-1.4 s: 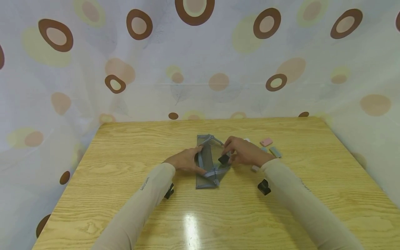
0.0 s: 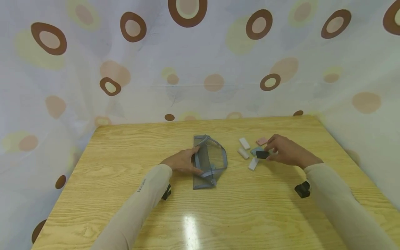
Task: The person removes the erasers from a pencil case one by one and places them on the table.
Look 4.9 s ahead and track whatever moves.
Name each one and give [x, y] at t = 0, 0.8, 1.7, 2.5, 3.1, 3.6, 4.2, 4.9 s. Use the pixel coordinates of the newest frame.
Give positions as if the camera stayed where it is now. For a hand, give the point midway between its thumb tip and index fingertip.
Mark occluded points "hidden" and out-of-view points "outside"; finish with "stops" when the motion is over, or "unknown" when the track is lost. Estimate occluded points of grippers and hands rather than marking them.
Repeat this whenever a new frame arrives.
black eraser: [262, 154] [266, 162] stops
right hand: [266, 156] [270, 164] [263, 155] [226, 154] [219, 163] stops

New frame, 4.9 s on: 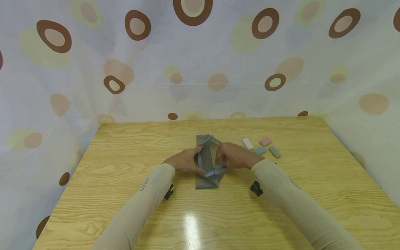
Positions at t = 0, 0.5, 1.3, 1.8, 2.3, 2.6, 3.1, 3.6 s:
light gray-blue eraser: hidden [224, 161] [238, 158] [242, 162] [242, 164] [242, 164] [243, 165] hidden
right hand: [223, 163] [228, 159] [243, 154] [246, 158] [247, 162] stops

